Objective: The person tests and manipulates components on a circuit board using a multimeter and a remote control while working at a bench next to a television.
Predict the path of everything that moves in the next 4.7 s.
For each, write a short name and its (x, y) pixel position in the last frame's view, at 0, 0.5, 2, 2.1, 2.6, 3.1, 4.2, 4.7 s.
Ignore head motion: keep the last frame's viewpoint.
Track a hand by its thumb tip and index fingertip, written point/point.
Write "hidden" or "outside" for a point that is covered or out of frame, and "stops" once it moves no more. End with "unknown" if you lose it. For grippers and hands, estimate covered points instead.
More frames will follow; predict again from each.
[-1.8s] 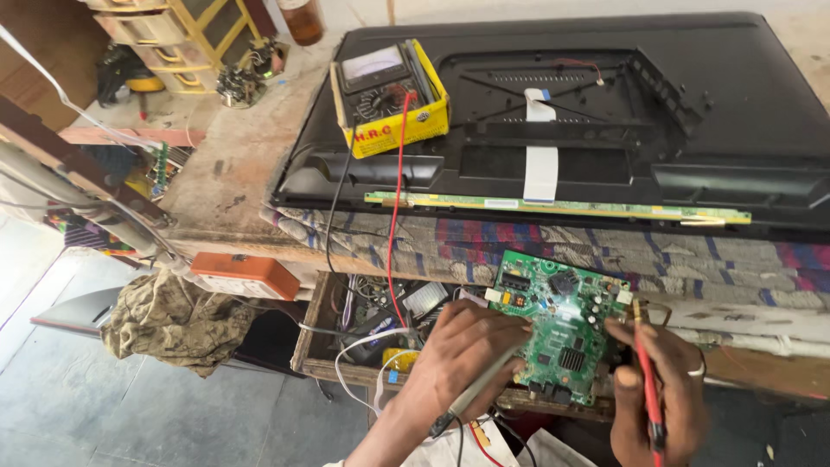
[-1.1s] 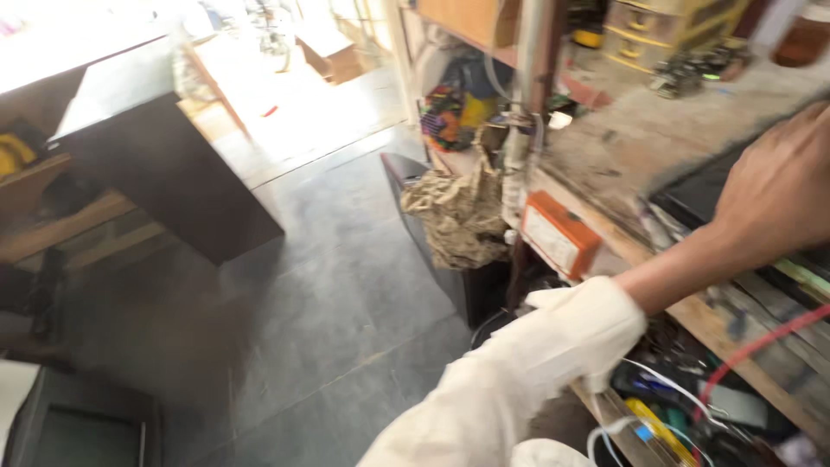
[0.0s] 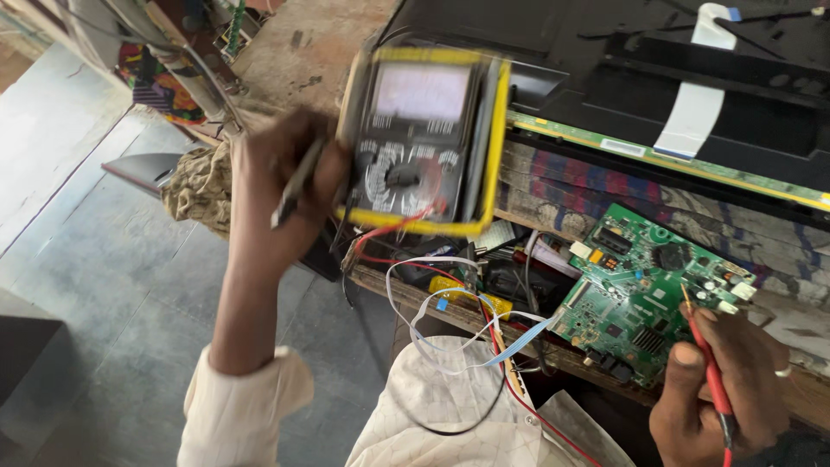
analog multimeter in yellow box: (421, 140) (447, 234) (452, 246) stops
red test probe: (708, 363) (710, 378) (693, 388) (692, 387) (687, 389) (685, 389) (681, 391) (672, 412)
grey test probe: (298, 179) (372, 283) (578, 375) (589, 372) (586, 365) (589, 364) (588, 367) (614, 404)
left hand: (346, 140)/(339, 143) (389, 242)/(384, 229) (619, 350)/(639, 319) (627, 343)/(643, 319) (626, 335)/(640, 312) (630, 334)/(645, 311) (628, 343)/(645, 314) (633, 391)/(663, 333)
right hand: (686, 349)/(702, 332) (685, 354)/(700, 335) (667, 342)/(680, 329) (667, 343)/(680, 329) (658, 341)/(675, 327) (659, 338)/(673, 322) (662, 344)/(671, 327) (644, 365)/(659, 350)

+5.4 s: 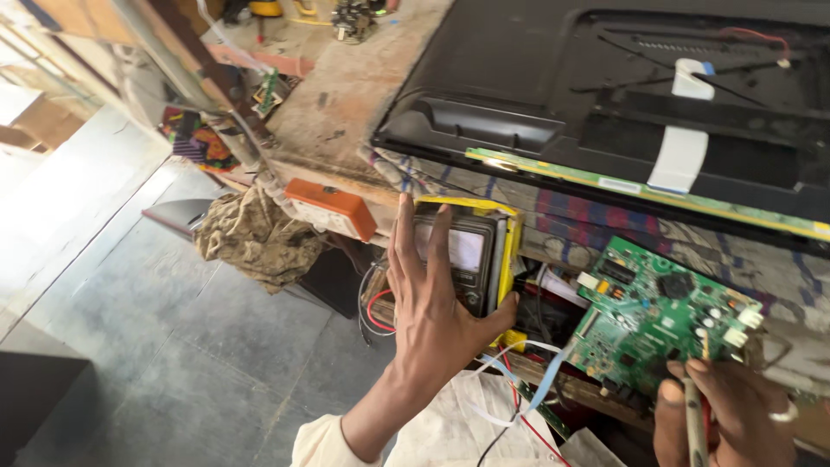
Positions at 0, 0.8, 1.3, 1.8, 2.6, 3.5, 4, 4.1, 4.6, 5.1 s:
analog multimeter in yellow box: (460, 263) (314, 105) (320, 118) stops
red test probe: (708, 409) (715, 410) (706, 433) (733, 353) (747, 337) (747, 343) (749, 341) (749, 339) (730, 376) (695, 443)
grey test probe: (694, 422) (713, 406) (710, 423) (722, 391) (737, 373) (740, 393) (741, 390) (740, 385) (727, 411) (703, 459)
black power plug with cord: hidden hidden hidden (388, 256) (301, 245) (310, 240) stops
left hand: (509, 298)/(440, 205) (324, 77)/(259, 27) (421, 291)/(428, 283) (461, 309)/(450, 289) (294, 258)/(301, 286) (298, 239)/(304, 263) (301, 232)/(310, 259) (301, 232)/(312, 261) (264, 213)/(257, 204) (356, 209)/(351, 203)
right hand: (670, 388)/(697, 365) (692, 384)/(716, 374) (676, 389)/(696, 365) (725, 355)/(701, 379) (709, 339)/(704, 318) (723, 391)/(723, 348) (717, 351)/(710, 336) (719, 351)/(713, 335) (713, 349)/(713, 334) (685, 407)/(705, 390)

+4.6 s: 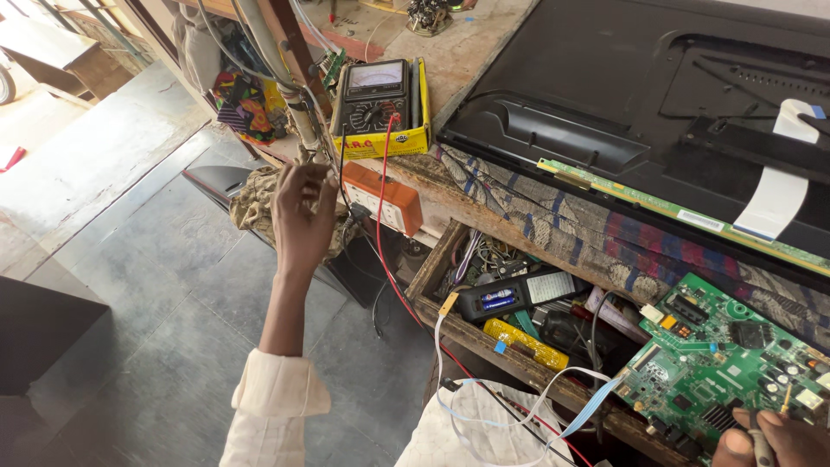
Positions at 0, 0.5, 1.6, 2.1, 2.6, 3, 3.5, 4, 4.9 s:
red test probe: (770, 436) outside outside outside outside outside outside (738, 440) outside
grey test probe: outside outside outside outside outside outside outside outside (655, 430)
small sensor board on white ribbon cable: (447, 304) (447, 304) (447, 304) (456, 299) (475, 286) (524, 300) (554, 308) stops
left hand: (331, 181)/(326, 171) (437, 192)/(434, 185) (410, 378)/(405, 376) (460, 312)/(453, 302) (473, 294)/(478, 277) (527, 296)/(529, 281) (556, 309)/(557, 294) outside/(758, 435) (697, 414)/(721, 381)
right hand: (744, 407)/(744, 391) (737, 457)/(763, 444) (772, 465)/(818, 453) (768, 464)/(807, 452) (776, 459)/(814, 441) (761, 444)/(800, 435) (749, 437)/(787, 428) (688, 436)/(720, 436) (743, 417)/(777, 407)

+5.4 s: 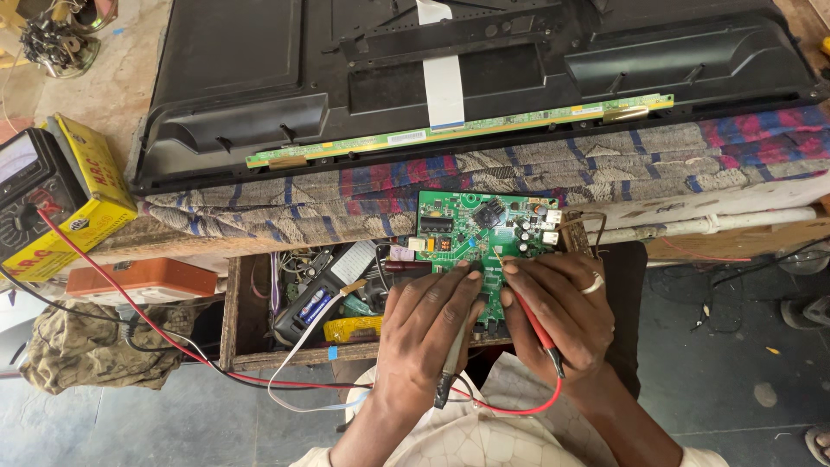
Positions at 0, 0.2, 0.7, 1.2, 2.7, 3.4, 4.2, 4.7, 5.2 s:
red test probe: (536, 324) (531, 325) (526, 321) (533, 324) (532, 319) (557, 307) (566, 311) stops
grey test probe: (455, 348) (454, 345) (455, 344) (459, 345) (462, 343) (398, 361) (405, 362) (406, 366) (405, 371)
left hand: (480, 302)/(473, 273) (479, 302)/(474, 271) (477, 301)/(475, 270) (475, 319)/(479, 274) (478, 313)/(477, 274) (437, 322)/(427, 301) (440, 320)/(428, 304) (441, 326)/(430, 309) (447, 329)/(435, 314)
right hand: (507, 283)/(507, 267) (500, 284)/(500, 268) (499, 282)/(498, 267) (511, 289)/(509, 269) (511, 287)/(506, 264) (525, 279)/(532, 259) (536, 281)/(546, 263) stops

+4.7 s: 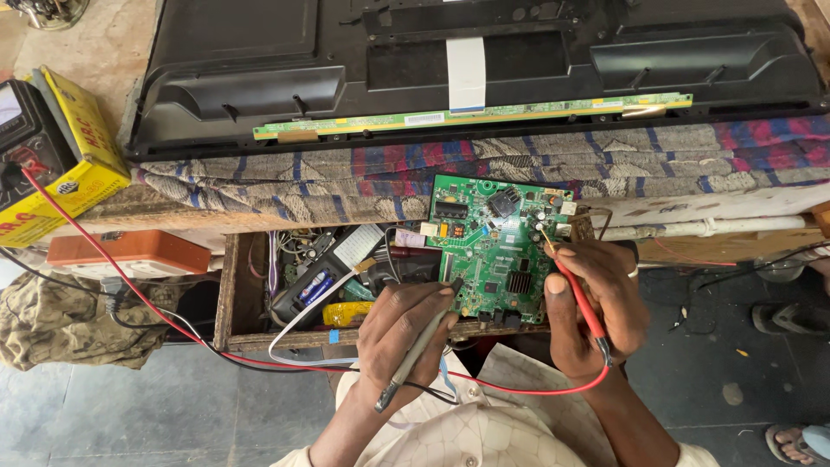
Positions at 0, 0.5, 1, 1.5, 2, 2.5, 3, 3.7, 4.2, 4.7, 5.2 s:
red test probe: (581, 301) (580, 300) (583, 300) (599, 302) (594, 313) (508, 384) (416, 370) (389, 341) (401, 340) (415, 336) (421, 334)
grey test probe: (416, 350) (416, 356) (418, 355) (416, 359) (427, 367) (465, 388) (594, 356) (634, 309) stops
left hand: (451, 312)/(444, 294) (458, 315)/(449, 299) (459, 318)/(452, 300) (458, 315)/(451, 301) (464, 319)/(460, 303) (480, 341)/(489, 306) (454, 325)/(436, 302) (432, 306)/(425, 282) (444, 304)/(430, 292) (451, 302)/(441, 287) (453, 303)/(446, 287)
right hand: (551, 273)/(566, 254) (550, 274)/(566, 254) (552, 273)/(569, 252) (575, 280)/(595, 259) (573, 290)/(608, 280) (481, 340)/(486, 327) (563, 295)/(580, 286) (585, 262)/(595, 243) (580, 263)/(591, 244) (577, 262)/(589, 247) (577, 263)/(585, 248)

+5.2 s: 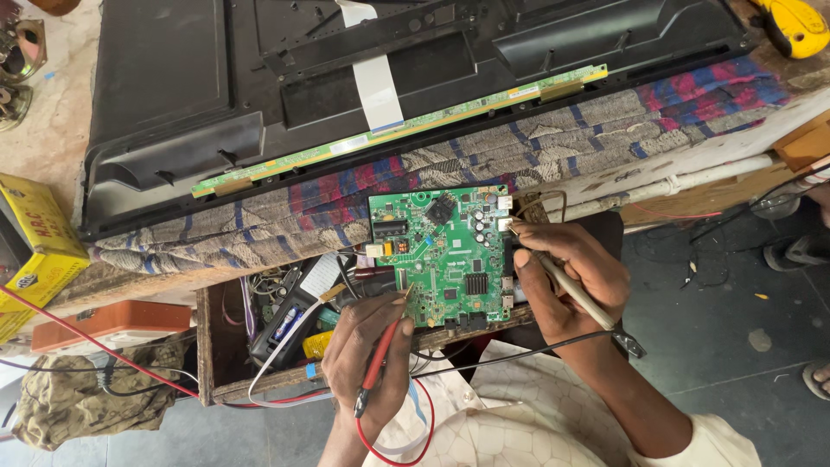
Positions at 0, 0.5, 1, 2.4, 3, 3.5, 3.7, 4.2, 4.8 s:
red test probe: (380, 354) (379, 352) (349, 363) (360, 362) (368, 362) (378, 365) (380, 366) (384, 364) (387, 368)
left hand: (410, 316)/(397, 303) (408, 314)/(396, 302) (391, 329)/(379, 311) (403, 321)/(391, 311) (410, 323)/(398, 316) (414, 319)/(404, 311) (417, 317)/(405, 311) stops

